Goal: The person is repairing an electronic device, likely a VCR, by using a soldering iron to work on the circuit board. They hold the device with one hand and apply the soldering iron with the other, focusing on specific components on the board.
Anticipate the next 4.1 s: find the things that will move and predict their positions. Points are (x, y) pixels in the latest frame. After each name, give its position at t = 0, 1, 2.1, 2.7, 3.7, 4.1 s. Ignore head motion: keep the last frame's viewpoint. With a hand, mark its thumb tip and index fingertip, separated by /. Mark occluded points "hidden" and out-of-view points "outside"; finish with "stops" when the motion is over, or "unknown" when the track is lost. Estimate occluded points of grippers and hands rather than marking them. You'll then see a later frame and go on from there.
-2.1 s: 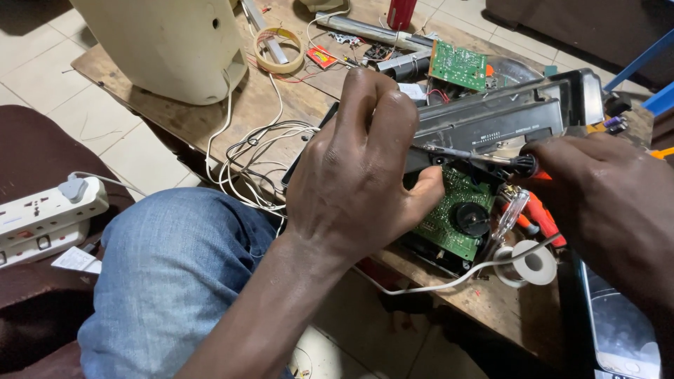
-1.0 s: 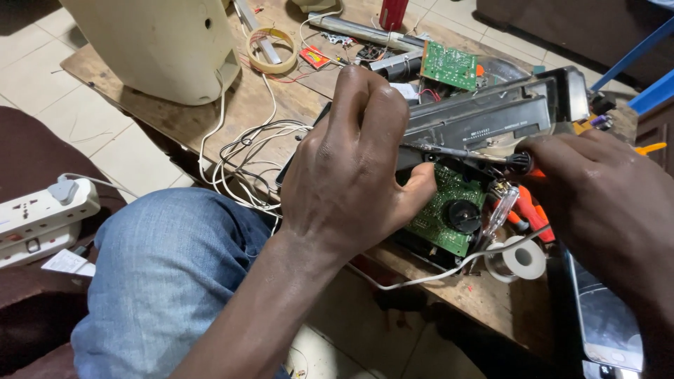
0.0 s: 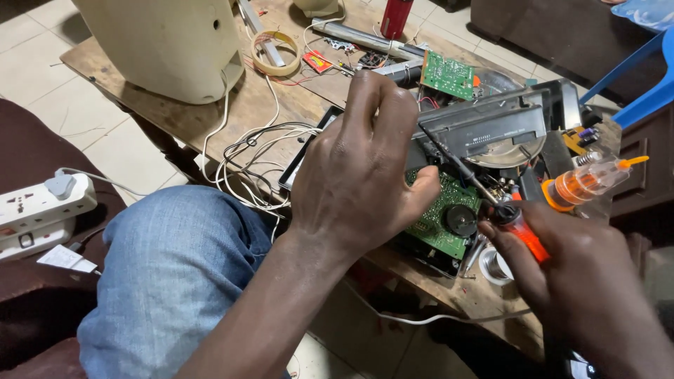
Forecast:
orange-handled soldering iron: (508, 215) (484, 221) (480, 232) (467, 215) (522, 177) (517, 181)
black plastic device casing: (448, 135) (442, 130) (441, 126) (449, 126) (442, 148) (441, 145)
left hand: (424, 163)/(401, 123) (425, 164)/(399, 116) (423, 156)/(398, 117) (428, 163)/(409, 136) (446, 235)/(428, 225) (397, 172)/(384, 175)
right hand: (493, 237)/(517, 230) (469, 234)/(499, 257) (458, 237)/(484, 272) (445, 225)/(435, 224) (475, 187)/(471, 171) (474, 192)/(468, 172)

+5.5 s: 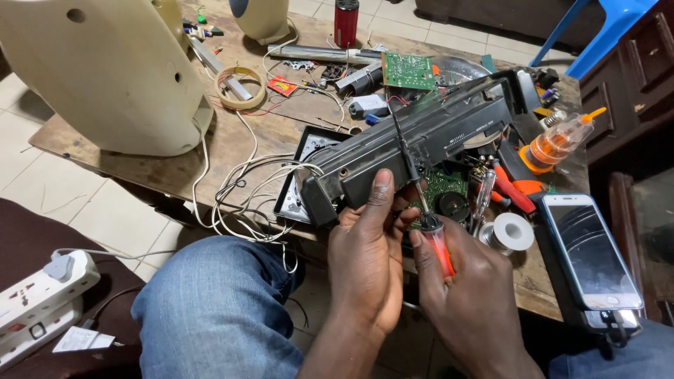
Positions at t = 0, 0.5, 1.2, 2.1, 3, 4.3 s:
orange-handled soldering iron: (430, 223) (434, 234) (439, 237) (437, 235) (435, 239) (437, 246)
right hand: (418, 239)/(423, 245) (419, 248)/(432, 260) (423, 247)/(435, 262) (432, 246)/(434, 221) (425, 249)/(430, 225) (426, 264)/(434, 275)

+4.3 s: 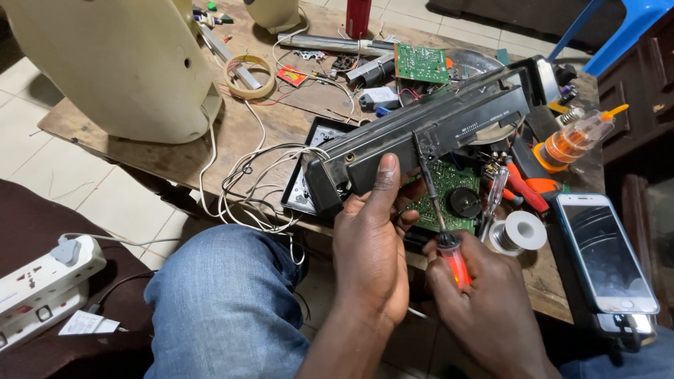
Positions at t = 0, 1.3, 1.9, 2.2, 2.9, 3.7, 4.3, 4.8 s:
orange-handled soldering iron: (448, 242) (451, 236) (457, 238) (457, 237) (456, 235) (449, 239) (455, 244) (466, 238)
left hand: (390, 161)/(405, 168) (392, 162)/(403, 162) (389, 161)/(403, 169) (393, 162)/(401, 168) (395, 163)/(410, 164) (396, 165)/(411, 175) (392, 161)/(409, 178) (418, 170)/(417, 168)
right hand: (435, 260)/(444, 272) (443, 252)/(448, 243) (447, 253)/(454, 261) (447, 252)/(454, 260) (449, 251)/(450, 247) (440, 256)/(448, 264) (448, 261)/(461, 271) (454, 253)/(453, 254)

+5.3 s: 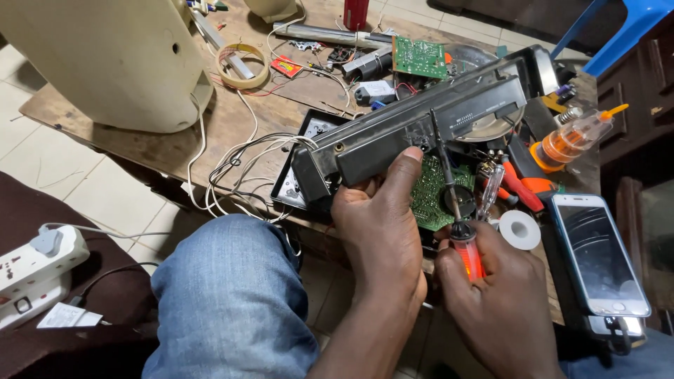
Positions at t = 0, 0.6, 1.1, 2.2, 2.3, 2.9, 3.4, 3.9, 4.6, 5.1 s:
orange-handled soldering iron: (461, 232) (464, 230) (463, 225) (449, 225) (449, 226) (466, 237) (453, 236) (458, 238) (455, 235) (489, 204)
left hand: (414, 153)/(404, 139) (416, 159)/(416, 159) (415, 161)/(421, 167) (393, 162)/(422, 178) (391, 161)/(415, 187) (388, 162)/(410, 168) (388, 160)/(410, 180) (388, 160)/(410, 174) (397, 162)/(426, 180) (406, 169)/(427, 188)
right hand: (452, 252)/(455, 258) (454, 251)/(463, 263) (446, 239)/(461, 258) (436, 239)/(445, 250) (438, 241)/(448, 253) (453, 249)/(456, 251) (443, 251)/(457, 260) (450, 256)/(465, 267) (448, 254)/(455, 259) (465, 215)/(454, 210)

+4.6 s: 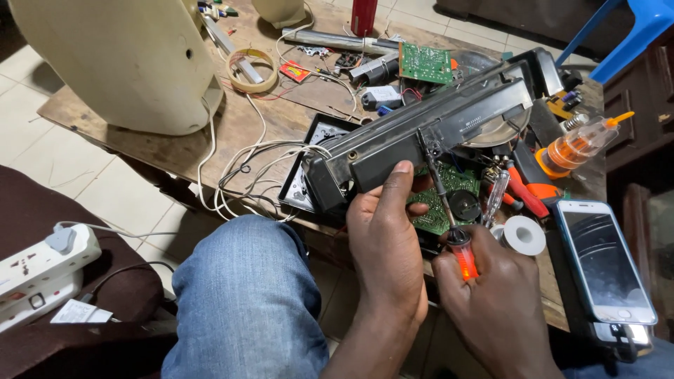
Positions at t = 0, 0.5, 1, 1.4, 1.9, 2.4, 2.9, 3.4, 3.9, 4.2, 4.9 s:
orange-handled soldering iron: (458, 238) (492, 208) (536, 201) (528, 198) (519, 210) (522, 208) (523, 201) (526, 198) (529, 210) (502, 205) (511, 165)
black plastic device casing: (430, 128) (434, 138) (435, 167) (431, 164) (431, 164) (431, 164) (431, 164) (431, 164) (436, 164) (434, 173) (430, 149)
small black component: hidden hidden hidden hidden hidden hidden hidden (410, 237) (426, 206) (444, 216) (446, 177)
left hand: (403, 166)/(430, 184) (411, 173)/(432, 192) (426, 228)/(443, 249) (261, 303)/(260, 282) (66, 146)/(66, 118) (70, 137)/(59, 153) (222, 228)/(217, 189) (420, 250)/(413, 237) (426, 220)/(419, 199) (437, 229)/(437, 211) (421, 208)/(396, 172)
right hand: (452, 257)/(458, 262) (468, 219)/(458, 214) (501, 206)/(484, 206) (491, 212)/(479, 217) (489, 219)/(477, 227) (493, 212)/(482, 213) (494, 209)/(484, 208) (503, 207)/(492, 197) (481, 215)/(482, 214) (448, 221)/(452, 213) (456, 182)/(463, 174)

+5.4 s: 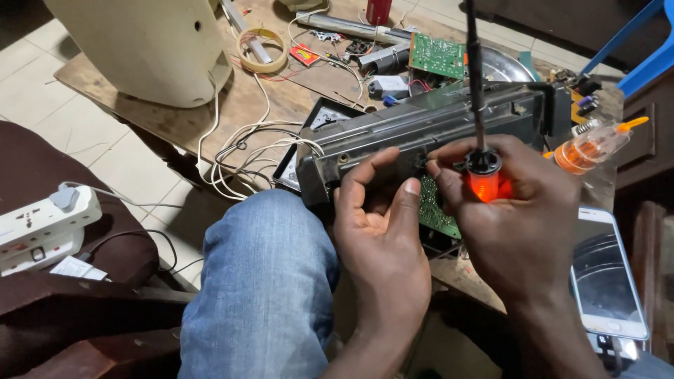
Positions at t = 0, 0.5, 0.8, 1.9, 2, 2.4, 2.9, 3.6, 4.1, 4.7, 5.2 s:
orange-handled soldering iron: (482, 162) (493, 155) (499, 162) (490, 155) (490, 154) (483, 167) (486, 179) (471, 188) (482, 187) (470, 210) (462, 212)
left hand: (409, 182)/(393, 155) (422, 171)/(417, 161) (421, 173)/(417, 163) (428, 173)/(427, 165) (428, 172)/(426, 166) (425, 169)/(426, 165) (420, 203)/(411, 210) (424, 182)/(397, 168) (419, 172)/(398, 177) (417, 172)/(395, 173) (417, 170)/(397, 164)
right hand: (440, 170)/(439, 154) (438, 165)/(446, 159) (444, 169)/(450, 165) (439, 163)/(448, 157) (439, 163)/(448, 157) (441, 175)/(445, 156) (449, 171)/(454, 159) (442, 170)/(441, 170) (443, 171)/(448, 165) (458, 229)/(472, 211) (451, 228)/(458, 208)

